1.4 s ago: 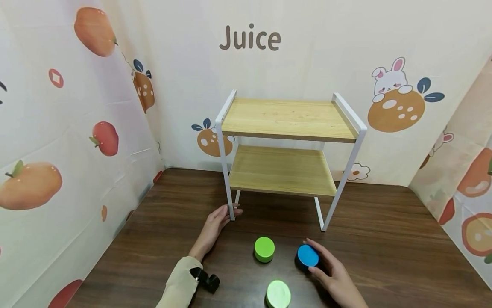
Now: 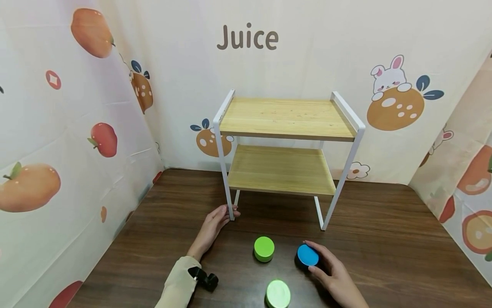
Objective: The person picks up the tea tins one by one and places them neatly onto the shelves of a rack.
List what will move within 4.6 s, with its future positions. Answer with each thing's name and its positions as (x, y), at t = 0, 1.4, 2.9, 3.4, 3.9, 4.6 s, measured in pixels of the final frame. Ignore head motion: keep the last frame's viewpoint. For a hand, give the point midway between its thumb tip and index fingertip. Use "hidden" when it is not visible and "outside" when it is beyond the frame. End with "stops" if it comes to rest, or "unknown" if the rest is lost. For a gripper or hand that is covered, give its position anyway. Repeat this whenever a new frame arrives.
blue round tea tin: (307, 257) (307, 257) (307, 258) (307, 259) (306, 259) (296, 251)
right hand: (307, 255) (307, 257) (307, 257) (307, 259) (306, 257) (296, 249)

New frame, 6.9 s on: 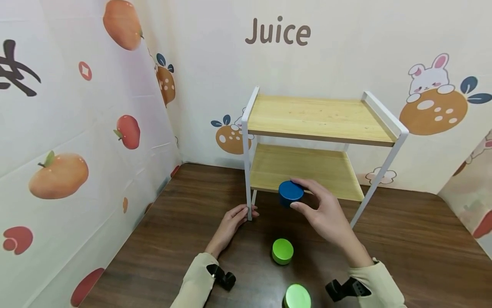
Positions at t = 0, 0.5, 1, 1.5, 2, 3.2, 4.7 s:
blue round tea tin: (291, 193) (284, 184) (279, 172) (280, 158) (279, 147) (267, 119) (267, 116)
right hand: (291, 192) (285, 182) (279, 169) (281, 154) (279, 143) (264, 114) (263, 110)

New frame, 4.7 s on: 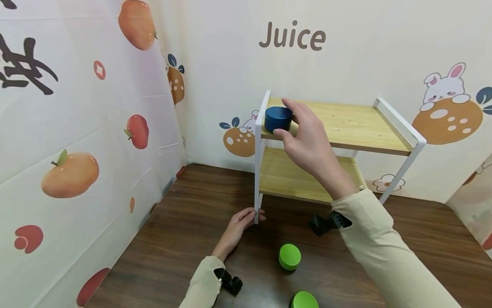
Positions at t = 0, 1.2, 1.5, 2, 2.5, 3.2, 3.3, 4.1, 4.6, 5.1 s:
right hand: (279, 114) (309, 191) (303, 230) (300, 249) (297, 251) (296, 251) (296, 252) (296, 252) stops

